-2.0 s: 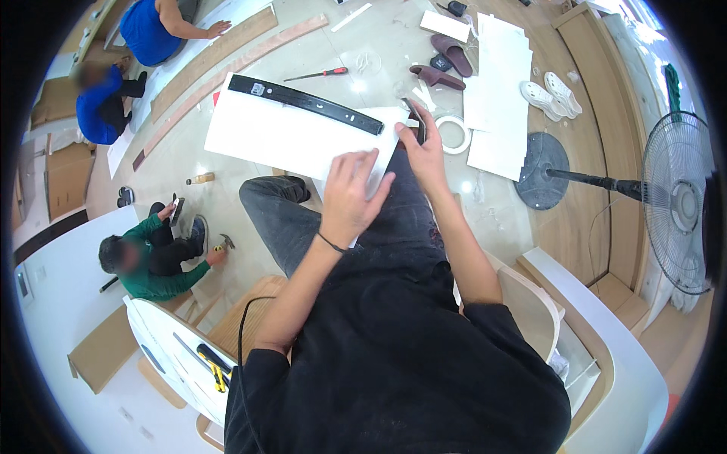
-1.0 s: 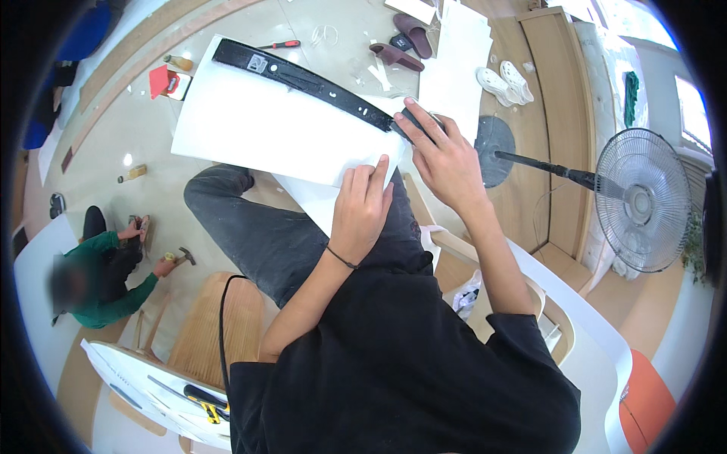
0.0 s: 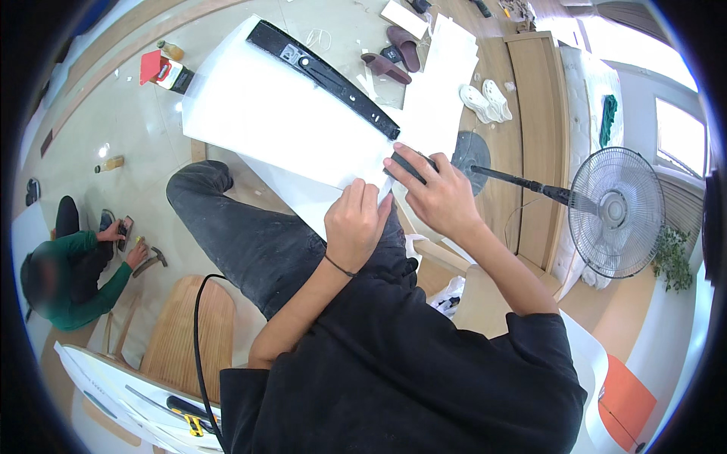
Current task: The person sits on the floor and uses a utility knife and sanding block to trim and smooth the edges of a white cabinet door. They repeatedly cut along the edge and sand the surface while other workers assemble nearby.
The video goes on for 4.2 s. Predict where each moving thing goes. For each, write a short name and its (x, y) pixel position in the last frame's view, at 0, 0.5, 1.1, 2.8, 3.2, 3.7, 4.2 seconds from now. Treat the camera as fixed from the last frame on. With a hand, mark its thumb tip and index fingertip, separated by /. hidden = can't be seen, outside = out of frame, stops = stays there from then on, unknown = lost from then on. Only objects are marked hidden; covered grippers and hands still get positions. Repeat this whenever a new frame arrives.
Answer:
white drawer with black slide rail: (295, 120) (297, 122) (286, 120) (290, 125) (290, 121) (293, 117) (301, 145)
dark sanding block: (410, 166) (407, 170) (412, 161) (451, 180) (433, 136) (424, 99) (427, 106)
left hand: (385, 198)/(373, 195) (383, 206)/(373, 195) (385, 204)/(378, 184) (379, 185)/(373, 176) (371, 169)/(361, 173) (372, 168)/(362, 172) (345, 86)/(328, 71)
right hand: (417, 184)/(387, 160) (414, 184)/(385, 162) (417, 181)/(392, 151) (436, 196)/(460, 162) (422, 148)/(444, 116) (415, 113)/(428, 81) (422, 128)/(439, 88)

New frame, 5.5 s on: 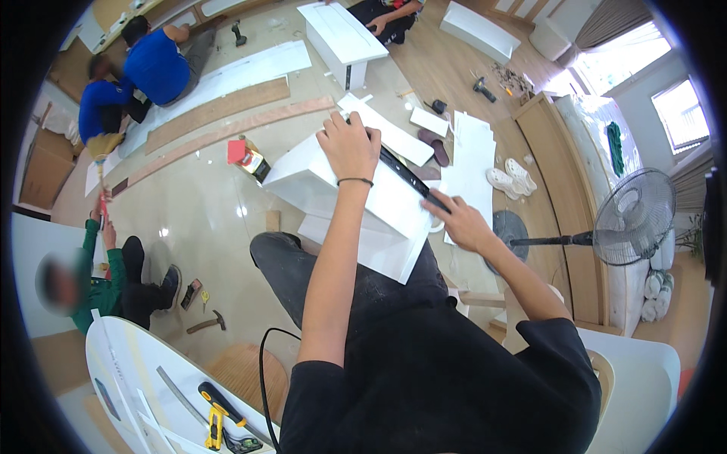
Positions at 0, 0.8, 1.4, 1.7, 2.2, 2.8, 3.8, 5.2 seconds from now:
white drawer with black slide rail: (361, 195) (368, 199) (366, 203) (365, 205) (364, 207) (365, 210) (366, 209) (358, 191)
dark sanding block: (438, 203) (431, 224) (432, 230) (432, 234) (424, 247) (422, 247) (409, 261) (459, 185)
left hand: (366, 129)/(354, 127) (364, 126)/(352, 121) (371, 124)/(355, 117) (372, 125)/(356, 116) (373, 124)/(356, 115) (370, 124)/(355, 116) (372, 124)/(354, 117) (425, 234)/(422, 215)
right hand: (449, 221)/(423, 202) (442, 234)/(416, 219) (445, 248)/(415, 233) (446, 255)/(415, 239) (439, 263)/(410, 250) (433, 273)/(404, 255) (424, 285)/(391, 268) (448, 189)/(454, 170)

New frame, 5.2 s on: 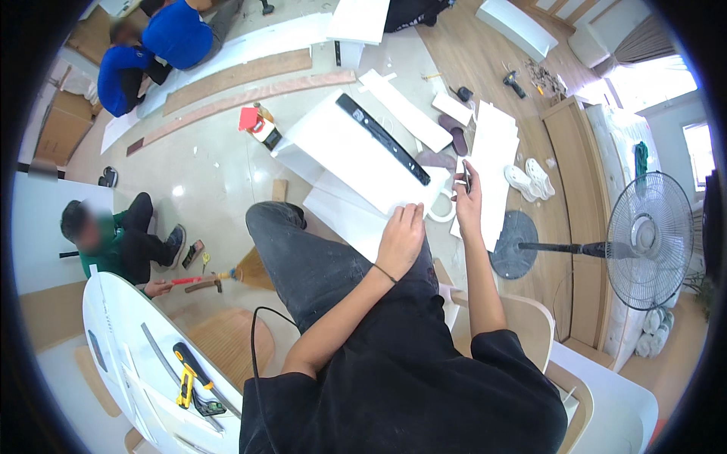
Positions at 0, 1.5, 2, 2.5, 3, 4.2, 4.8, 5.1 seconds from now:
dark sanding block: (467, 178) (456, 175) (471, 174) (460, 176) (454, 188) (433, 211) stops
left hand: (421, 224)/(421, 204) (430, 193)/(424, 192) (411, 210)/(404, 212) (421, 238)/(418, 214) (421, 239)/(420, 219) (415, 247)/(407, 228) (417, 246)/(404, 230) (416, 245)/(399, 223)
right hand: (455, 180)/(464, 161) (448, 176)/(446, 163) (465, 176)/(468, 167) (455, 194)/(447, 168) (456, 210)/(437, 185) (442, 227)/(419, 204) (443, 231)/(418, 209) (442, 231)/(416, 210)

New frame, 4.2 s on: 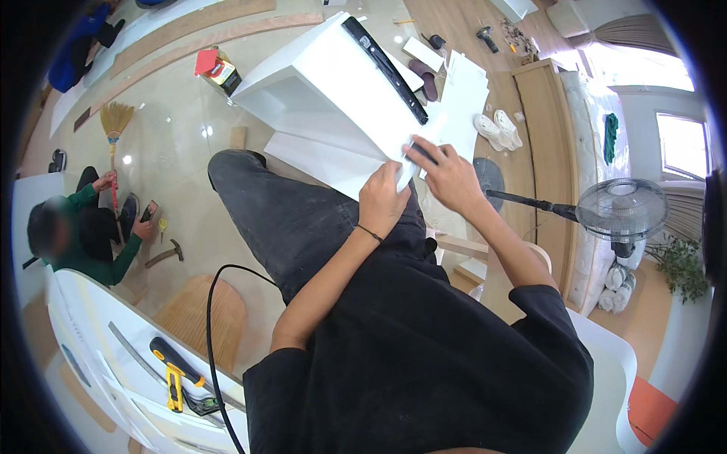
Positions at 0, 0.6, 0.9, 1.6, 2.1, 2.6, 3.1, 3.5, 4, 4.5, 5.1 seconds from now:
white drawer with black slide rail: (335, 108) (335, 109) (335, 108) (336, 109) (341, 104) (338, 99) (348, 105) (344, 102) (333, 107) (330, 103) (362, 99)
dark sanding block: (424, 151) (431, 143) (428, 148) (459, 149) (437, 157) (421, 149) (458, 130) (438, 124) (432, 143) (432, 137) (424, 130)
left hand: (404, 188)/(397, 167) (406, 188)/(393, 170) (406, 186)/(388, 162) (411, 164)/(403, 164) (405, 159)/(399, 160) (403, 157)/(400, 151) (352, 169)/(345, 164) (416, 151)/(420, 123) (428, 115)/(422, 111) (412, 107)/(407, 100) (407, 139)/(415, 107)
right hand: (433, 168)/(410, 143) (434, 172)/(409, 147) (434, 172)/(408, 149) (458, 165)/(470, 130) (433, 173)/(449, 141) (424, 170)/(435, 128) (451, 139)/(466, 115) (434, 135)/(444, 109) (429, 150)/(432, 134) (430, 144)/(435, 125) (419, 145)/(430, 114)

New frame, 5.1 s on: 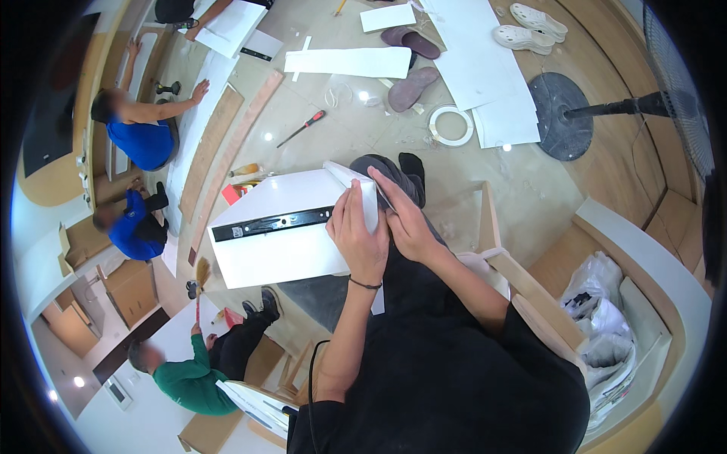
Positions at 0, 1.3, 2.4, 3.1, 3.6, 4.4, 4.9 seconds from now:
white drawer with black slide rail: (295, 238) (291, 232) (310, 227) (312, 219) (314, 220) (302, 232) (314, 220)
dark sanding block: (383, 193) (384, 172) (387, 168) (388, 155) (389, 154) (396, 199) (395, 207)
left hand: (379, 209)/(354, 181) (389, 206)/(363, 182) (393, 218)/(376, 187) (396, 211)/(376, 183) (399, 213)/(377, 184) (407, 284)/(384, 268) (398, 272)/(372, 249)
right hand: (391, 210)/(376, 171) (388, 181)/(366, 153) (411, 178)/(363, 145) (416, 163)/(371, 151) (414, 157)/(374, 149) (428, 214)/(380, 196) (424, 226)/(378, 214)

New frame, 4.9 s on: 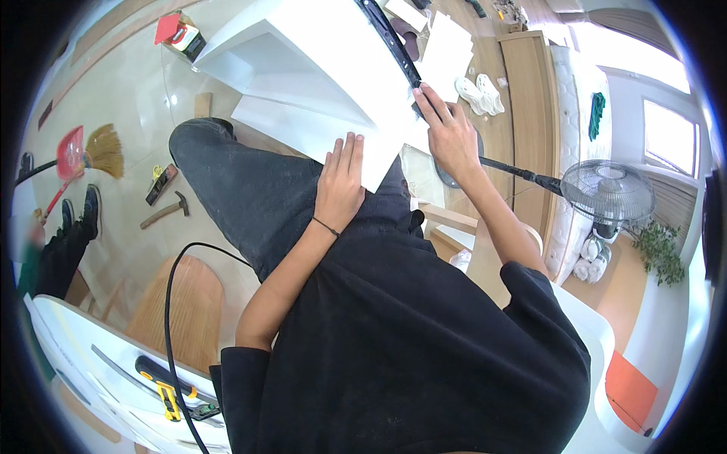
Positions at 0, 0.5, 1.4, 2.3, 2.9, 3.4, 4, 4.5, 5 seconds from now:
dark sanding block: (423, 109) (399, 139) (395, 150) (380, 160) (368, 187) (435, 146) (377, 158) (394, 143) (381, 146)
left hand: (352, 178)/(359, 135) (352, 177)/(355, 135) (352, 177)/(356, 132) (345, 171)/(352, 129) (343, 173)/(348, 129) (330, 182)/(337, 185) (346, 178)/(360, 187) (389, 139)/(385, 126) (404, 102)/(400, 100)
right hand: (426, 138)/(407, 104) (419, 150)/(397, 113) (417, 167)/(389, 134) (393, 181)/(367, 158) (389, 187)/(356, 161) (417, 164)/(428, 124) (380, 187)/(363, 154) (387, 148)/(392, 131) (375, 152)/(379, 132)

